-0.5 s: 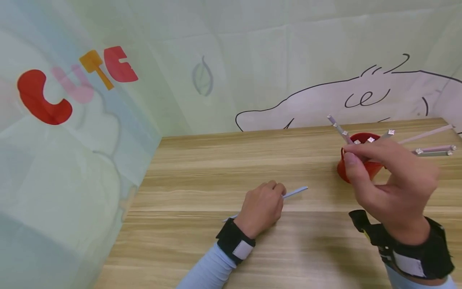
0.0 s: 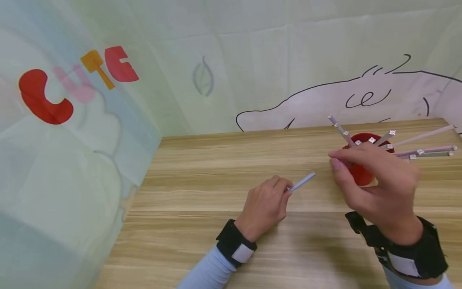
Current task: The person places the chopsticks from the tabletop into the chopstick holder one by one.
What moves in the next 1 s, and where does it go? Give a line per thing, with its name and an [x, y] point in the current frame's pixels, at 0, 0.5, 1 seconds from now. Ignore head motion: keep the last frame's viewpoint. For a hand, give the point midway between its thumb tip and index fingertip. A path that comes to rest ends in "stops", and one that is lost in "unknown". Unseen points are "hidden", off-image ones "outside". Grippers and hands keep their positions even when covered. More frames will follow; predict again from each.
right hand: [323, 160] [314, 156] unknown

